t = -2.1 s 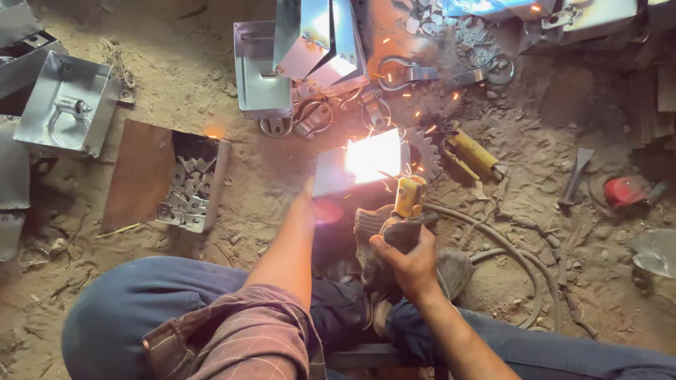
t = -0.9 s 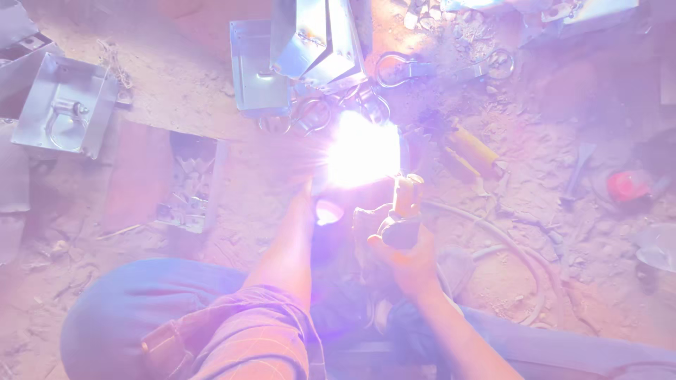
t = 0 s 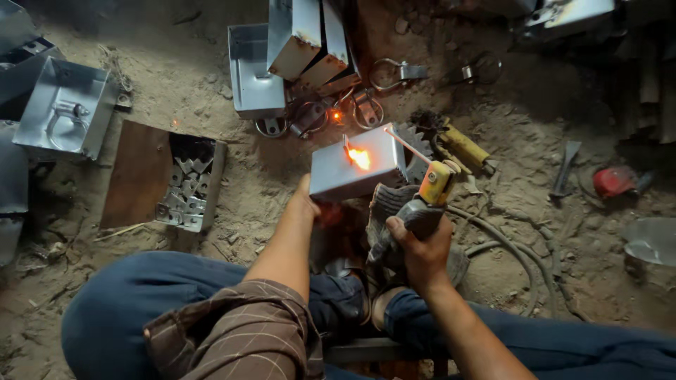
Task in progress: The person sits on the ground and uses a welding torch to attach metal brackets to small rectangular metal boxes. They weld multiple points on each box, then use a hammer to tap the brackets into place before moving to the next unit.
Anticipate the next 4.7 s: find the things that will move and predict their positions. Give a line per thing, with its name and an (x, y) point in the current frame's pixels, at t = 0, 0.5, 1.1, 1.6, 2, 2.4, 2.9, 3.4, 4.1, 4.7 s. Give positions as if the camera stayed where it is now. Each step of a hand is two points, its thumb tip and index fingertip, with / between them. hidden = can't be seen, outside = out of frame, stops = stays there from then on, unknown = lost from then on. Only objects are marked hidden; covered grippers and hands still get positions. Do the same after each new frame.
yellow welding electrode holder wrapped in a glove: (427, 202) (410, 203) (397, 188) (398, 187) (396, 187) (395, 187) (404, 186) (399, 183) (397, 185) (426, 182)
left hand: (318, 170)/(333, 175) (305, 166)/(321, 168) (309, 159)/(325, 159) (311, 157)/(329, 155) (311, 161)/(327, 159) (314, 160)/(327, 162) (313, 161)/(327, 164) (311, 157)/(329, 155) (320, 163)/(334, 165) (313, 155)/(330, 155)
right hand: (393, 221)/(404, 222) (381, 219)/(394, 216) (371, 201)/(384, 199) (371, 202)/(386, 201) (369, 203)/(382, 200) (375, 204)/(383, 195) (375, 198)/(390, 191) (371, 200)/(386, 196) (378, 206)/(384, 195) (394, 192)/(406, 189)

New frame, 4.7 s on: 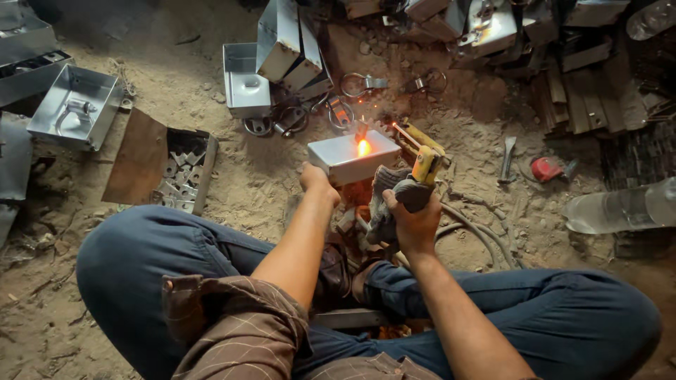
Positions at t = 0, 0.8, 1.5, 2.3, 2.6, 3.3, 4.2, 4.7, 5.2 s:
rectangular steel box with welded lug: (353, 156) (355, 146) stops
yellow welding electrode holder wrapped in a glove: (418, 182) (419, 187) (411, 183) (402, 178) (401, 179) (413, 179) (402, 177) (428, 177) (405, 175)
left hand: (304, 159)/(321, 158) (321, 135)/(330, 148) (322, 136)/(332, 156) (322, 136)/(332, 156) (339, 142)/(328, 149) (322, 138)/(332, 156) stops

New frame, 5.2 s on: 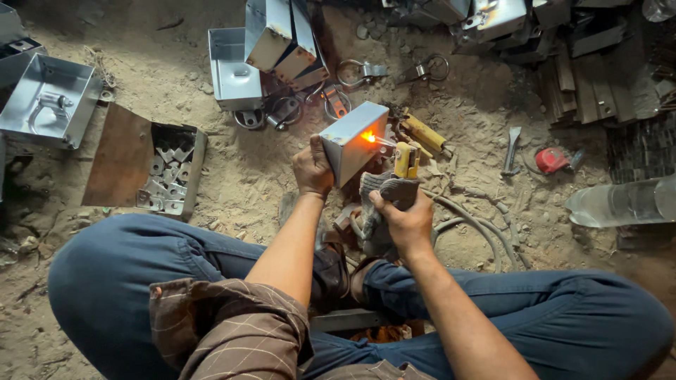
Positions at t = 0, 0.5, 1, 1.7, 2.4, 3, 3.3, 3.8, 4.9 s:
rectangular steel box with welded lug: (353, 141) (353, 141) (352, 141) (351, 142) (353, 141) (355, 127) (349, 138) (355, 140) (366, 136)
yellow welding electrode holder wrapped in a glove: (402, 178) (400, 179) (413, 178) (399, 179) (440, 174) (469, 169) (467, 170) (404, 167) (408, 168)
left hand: (314, 135)/(327, 153) (316, 136)/(326, 153) (314, 136)/(325, 150) (320, 138)/(328, 148) (314, 134)/(325, 152) (300, 109)/(327, 125) (301, 114)/(322, 121) (312, 119)/(325, 130) (385, 207)/(379, 188)
right hand: (373, 195)/(384, 191) (372, 196)/(385, 191) (383, 191)/(389, 189) (372, 196)/(384, 192) (405, 182)/(418, 180) (432, 169)/(443, 173) (431, 172)/(442, 174) (373, 183)/(386, 181) (380, 182)/(390, 181)

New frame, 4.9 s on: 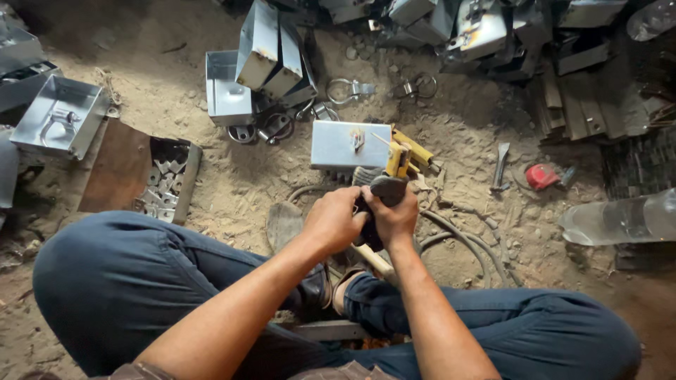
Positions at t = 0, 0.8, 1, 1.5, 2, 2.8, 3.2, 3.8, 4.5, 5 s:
yellow welding electrode holder wrapped in a glove: (392, 177) (390, 176) (389, 175) (389, 176) (387, 177) (400, 174) (401, 173) (420, 193) (420, 193) (414, 198)
left hand: (367, 215)/(363, 196) (364, 211)/(360, 196) (364, 211)/(362, 197) (365, 212)/(359, 193) (363, 212)/(361, 191) (367, 212)/(364, 198) (365, 210)/(371, 198) (388, 231)/(391, 213) (398, 246)/(394, 192) (378, 239)/(392, 209)
right hand: (365, 191)/(376, 190) (363, 190)/(373, 190) (362, 190)/(374, 188) (364, 191)/(372, 185) (362, 191)/(370, 192) (370, 186)/(383, 182) (367, 197)/(400, 179) (412, 214)/(412, 198) (409, 224)/(412, 205) (380, 226)/(407, 207)

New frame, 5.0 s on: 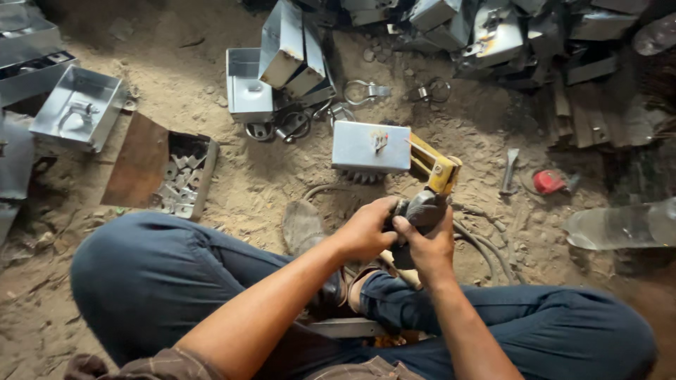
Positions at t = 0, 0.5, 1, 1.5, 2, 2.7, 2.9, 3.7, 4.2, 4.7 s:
yellow welding electrode holder wrapped in a glove: (432, 196) (411, 173) (423, 175) (417, 176) (427, 179) (459, 197) (456, 198) (434, 170) (387, 180) (383, 179)
small metal bracket with hole: hidden hidden hidden hidden hidden (361, 151) (351, 156) (347, 160) (354, 164) (354, 165)
left hand: (397, 234)/(411, 206) (194, 151)/(178, 119) (186, 189)/(187, 175) (176, 186)/(179, 185) (171, 109)/(178, 107) (350, 149)/(354, 153) (341, 159)/(345, 165) (346, 167)/(344, 166) (350, 171)/(353, 176) (351, 172)/(353, 177)
right hand: (399, 222)/(424, 205) (378, 207)/(416, 177) (388, 204)/(423, 187) (380, 204)/(412, 182) (390, 203)/(418, 184) (415, 217)/(438, 203) (412, 220)/(437, 203) (401, 205)/(416, 183) (361, 210)/(387, 190) (360, 208)/(385, 189)

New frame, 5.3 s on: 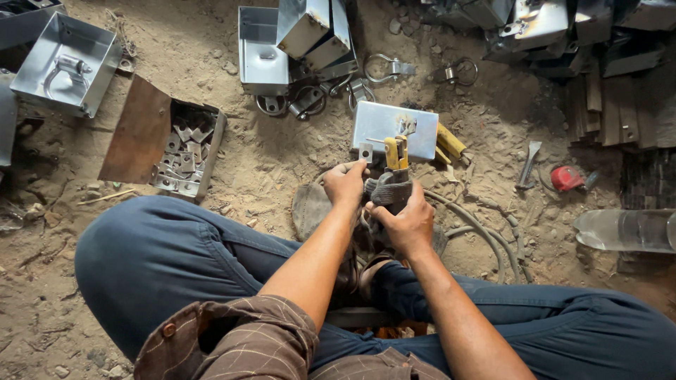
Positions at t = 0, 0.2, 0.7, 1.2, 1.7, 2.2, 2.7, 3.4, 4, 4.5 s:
yellow welding electrode holder wrapped in a glove: (396, 173) (396, 174) (394, 174) (396, 175) (395, 175) (390, 177) (392, 178) (402, 174) (399, 187) (402, 194)
left hand: (362, 162)/(362, 168) (362, 161)/(362, 165) (361, 161)/(361, 167) (361, 161)/(361, 168) (360, 161)/(360, 168) (359, 162)/(359, 169) (355, 168)/(356, 170) (360, 160)/(362, 167) (302, 81)/(320, 85) (312, 92)/(310, 85)
right hand: (369, 204)/(397, 187) (369, 205)/(399, 186) (368, 205)/(398, 189) (369, 206)/(398, 188) (369, 205)/(399, 184) (367, 208)/(399, 183) (368, 208)/(396, 185) (373, 202)/(403, 185) (370, 211)/(401, 194) (376, 213)/(386, 197)

